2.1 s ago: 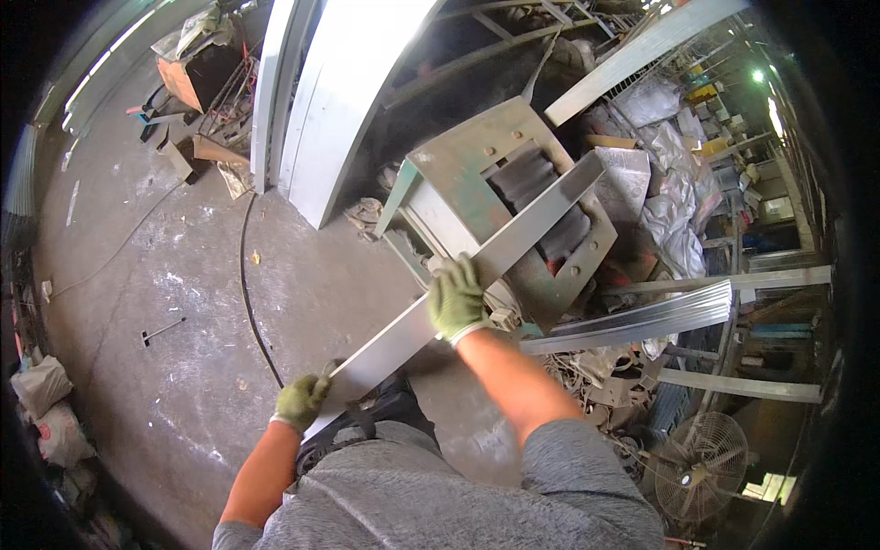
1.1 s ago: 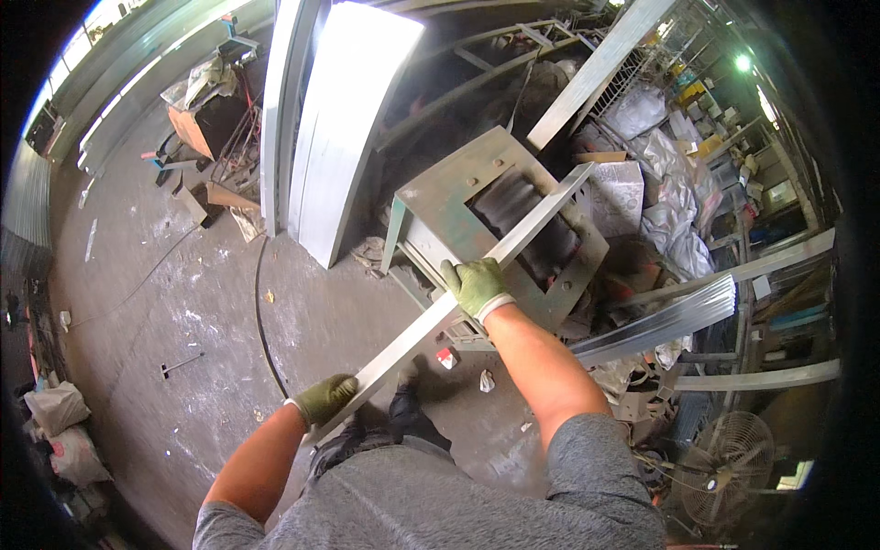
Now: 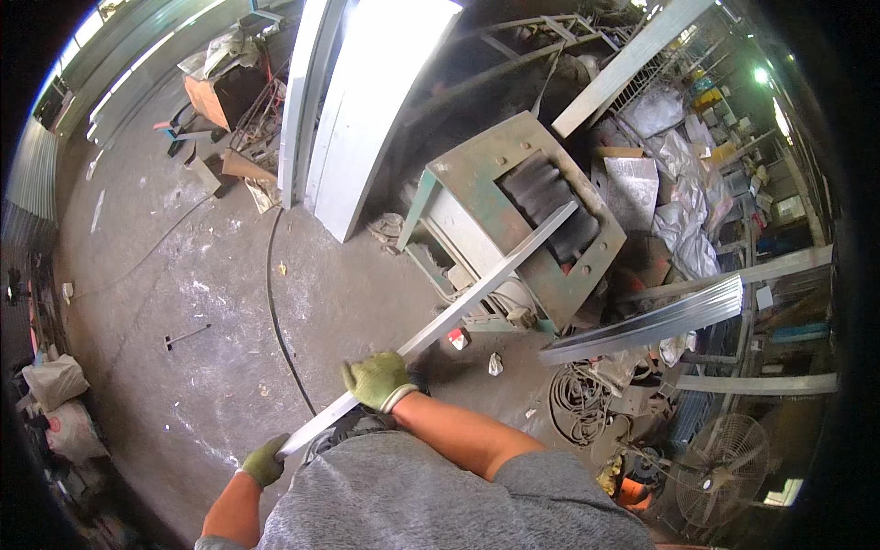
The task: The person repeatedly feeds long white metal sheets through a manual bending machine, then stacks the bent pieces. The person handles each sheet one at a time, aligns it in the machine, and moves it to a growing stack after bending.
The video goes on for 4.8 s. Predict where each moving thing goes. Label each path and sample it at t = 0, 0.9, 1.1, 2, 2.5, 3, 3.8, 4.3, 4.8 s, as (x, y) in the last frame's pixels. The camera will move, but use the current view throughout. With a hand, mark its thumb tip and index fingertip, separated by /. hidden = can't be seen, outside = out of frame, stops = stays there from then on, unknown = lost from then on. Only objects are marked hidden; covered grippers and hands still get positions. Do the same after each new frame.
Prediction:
long flat silver-white metal bar: (408, 352) (488, 280) (486, 285) (428, 336) (406, 358) (444, 318) (434, 332) (494, 311) (473, 254)
left hand: (285, 457)/(294, 439) (358, 402)/(352, 393) (406, 361)/(395, 354) (337, 403)/(330, 411) (295, 442)/(294, 445) (364, 375)/(352, 379) (314, 406)/(305, 409) (307, 386)/(301, 374) (373, 364)/(349, 324)
right hand: (344, 365)/(362, 374) (436, 280)/(443, 285) (484, 227)/(492, 244) (405, 297)/(419, 312) (355, 349)/(370, 361) (440, 264)/(454, 279) (455, 298)/(479, 277) (532, 293)/(498, 279) (466, 280)/(450, 264)

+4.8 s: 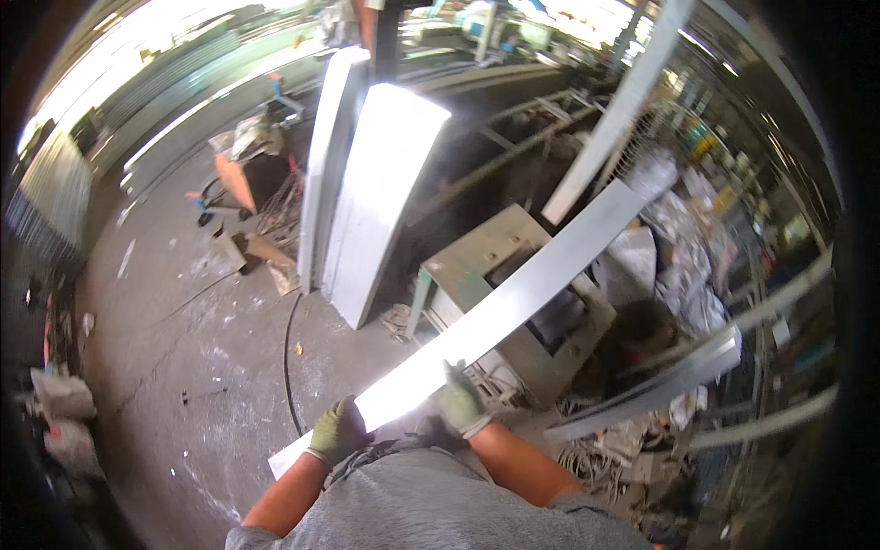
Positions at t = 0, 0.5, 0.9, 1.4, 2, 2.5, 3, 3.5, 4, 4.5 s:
long flat silver-white metal bar: (461, 344) (390, 327) (346, 284) (347, 237) (341, 173) (353, 191) (367, 183) (367, 187) (364, 177) (362, 185)
left hand: (371, 436)/(351, 401) (302, 424)/(286, 401) (317, 343)/(288, 289) (346, 258)/(318, 223) (343, 184)/(325, 161) (360, 197)/(344, 177) (371, 184)/(355, 167) (372, 185)/(358, 170) (382, 125)/(385, 132) (386, 155)/(374, 138)
right hand: (452, 367)/(441, 353) (437, 274)/(427, 275) (361, 255)/(368, 256) (361, 249)/(359, 246) (425, 315)/(426, 318) (412, 381)/(419, 385) (406, 403)/(412, 406) (405, 395)/(413, 398) (401, 396)/(410, 398) (394, 405)/(403, 406)

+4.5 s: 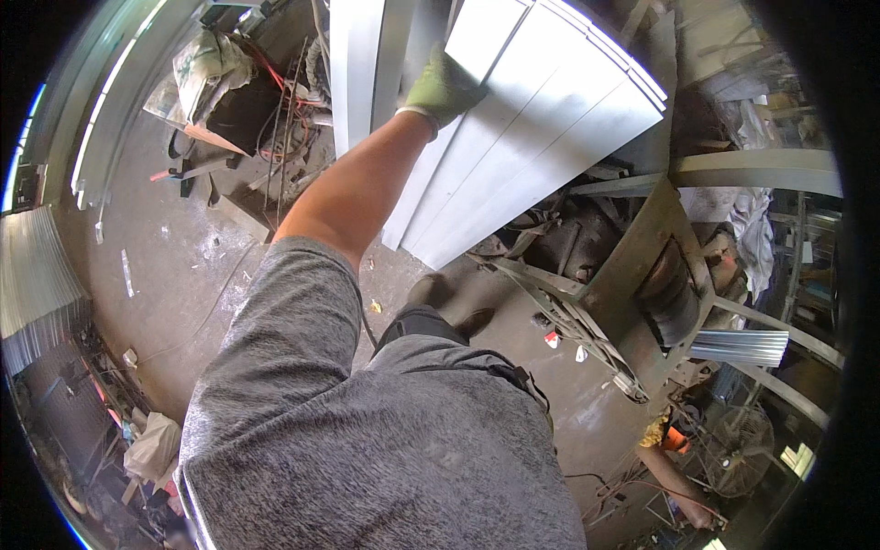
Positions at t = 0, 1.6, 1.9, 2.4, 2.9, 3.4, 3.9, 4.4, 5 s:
long flat silver-white metal bar: (440, 131) (438, 129) (430, 134) (409, 149) stops
long flat silver metal bar: hidden hidden hidden hidden hidden hidden hidden (729, 348) (720, 370)
left hand: (487, 90)/(449, 51) (494, 95)/(459, 61) (472, 101)/(442, 65) (402, 308)/(390, 292) (452, 333)/(437, 307) (500, 337)/(486, 314) (493, 396)/(474, 387) (523, 422)/(502, 417) (515, 429)/(496, 417)
right hand: (525, 400)/(529, 390) (521, 396)/(526, 385) (522, 397)/(522, 389) (517, 407)/(516, 402) (526, 439)/(525, 435) (607, 421)/(606, 424) (706, 358)/(710, 369) (741, 338)/(743, 347) (722, 369)/(732, 368)

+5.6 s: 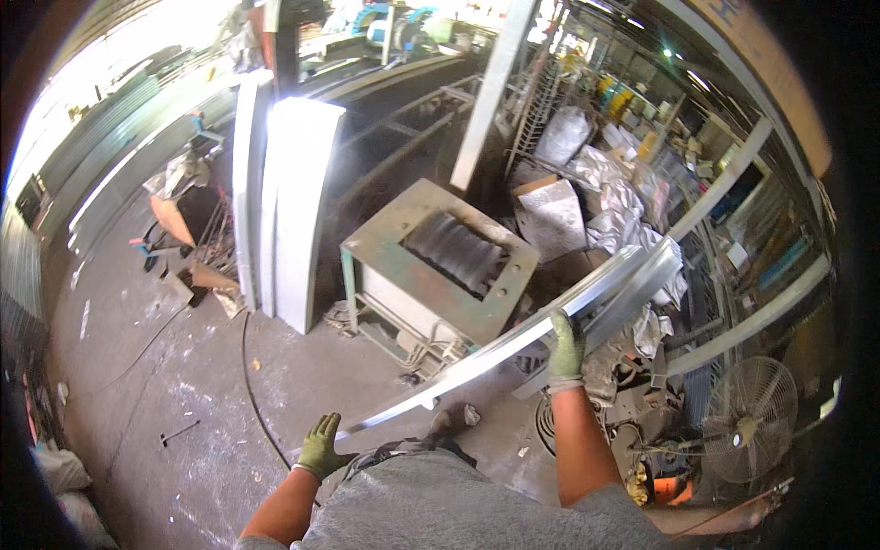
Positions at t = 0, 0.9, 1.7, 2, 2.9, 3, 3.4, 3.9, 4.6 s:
long flat silver metal bar: (495, 355) (391, 344) (400, 331) (381, 359) (406, 318) (418, 302) (474, 231) (499, 207) (438, 286)
left hand: (354, 456)/(336, 416) (270, 506)/(264, 499) (286, 470)/(280, 469) (266, 498)/(265, 492) (293, 456)/(288, 456) (315, 430)/(308, 432) (410, 320)/(396, 325) (449, 271)/(440, 272) (357, 397)/(347, 401)
right hand: (559, 313)/(555, 304) (415, 304)/(410, 309) (420, 299)/(412, 311) (394, 329)/(397, 339) (412, 300)/(407, 315) (419, 307)/(407, 319) (468, 405)/(456, 418) (476, 438)/(475, 444) (453, 363)/(451, 368)

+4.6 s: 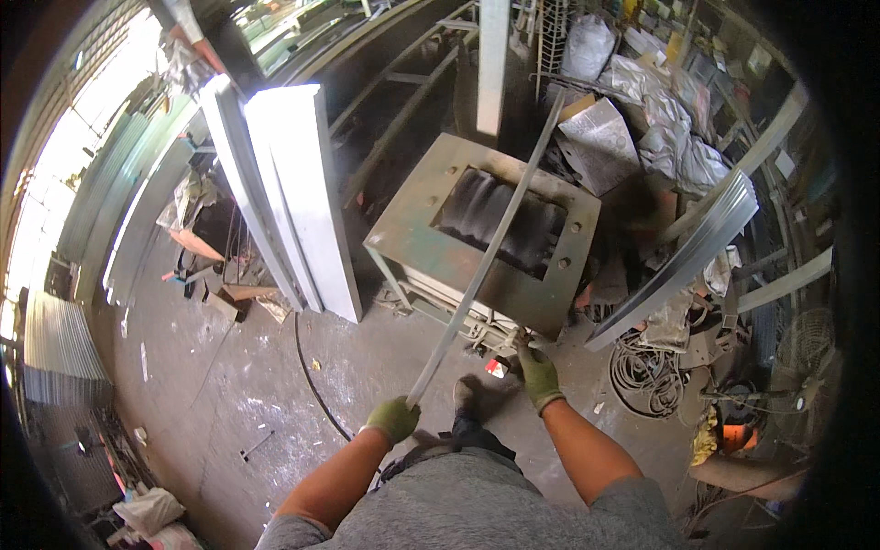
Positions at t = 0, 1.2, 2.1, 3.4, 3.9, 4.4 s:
long flat silver metal bar: (488, 261) (461, 334) (467, 305) (424, 396) (444, 343) (494, 247)
left hand: (417, 406)/(408, 408) (384, 467)/(381, 459) (397, 419)/(391, 431) (333, 523)/(335, 525) (374, 471)/(362, 470) (446, 344)/(426, 353)
right hand: (517, 350)/(516, 353) (469, 274)/(499, 257) (470, 243)/(489, 225) (381, 425)/(404, 396) (434, 325)/(454, 293) (491, 231)/(505, 216)

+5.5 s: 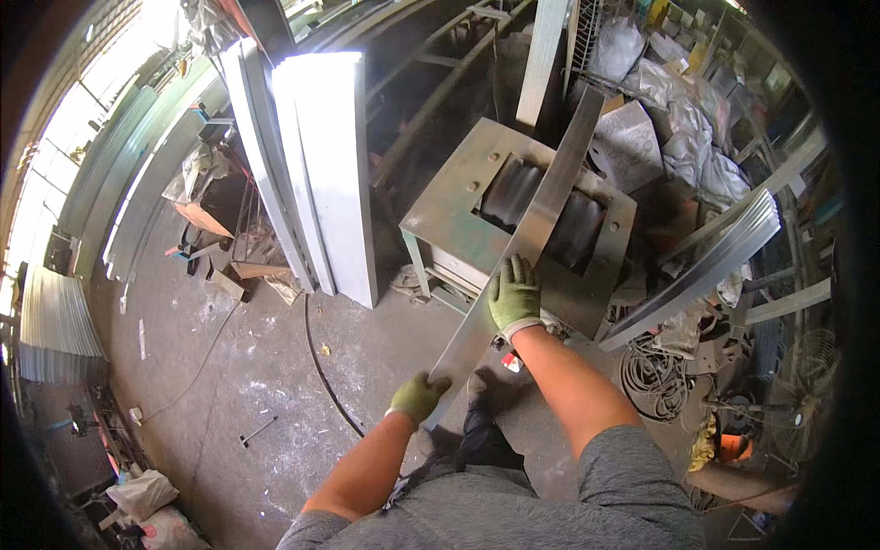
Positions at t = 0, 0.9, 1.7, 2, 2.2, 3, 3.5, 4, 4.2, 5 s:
long flat silver metal bar: (512, 268) (555, 193) (555, 203) (541, 220) (544, 202) (546, 224) (535, 242) (502, 316) (487, 347) (470, 377)
left hand: (451, 380)/(432, 381) (508, 296)/(493, 298) (531, 291)/(522, 286) (488, 333)/(484, 330) (509, 302)/(502, 295) (483, 353)/(460, 362) (485, 360)/(461, 366) (438, 430)/(420, 428) (411, 464)/(399, 463) (372, 507)/(367, 508)
right hand: (493, 283)/(506, 260) (525, 245)/(530, 237) (534, 228)/(541, 219) (504, 271)/(513, 258) (518, 234)/(527, 225) (512, 243)/(514, 235) (501, 248)/(501, 239) (458, 333)/(462, 326) (429, 385)/(434, 375) (423, 434)/(416, 418)

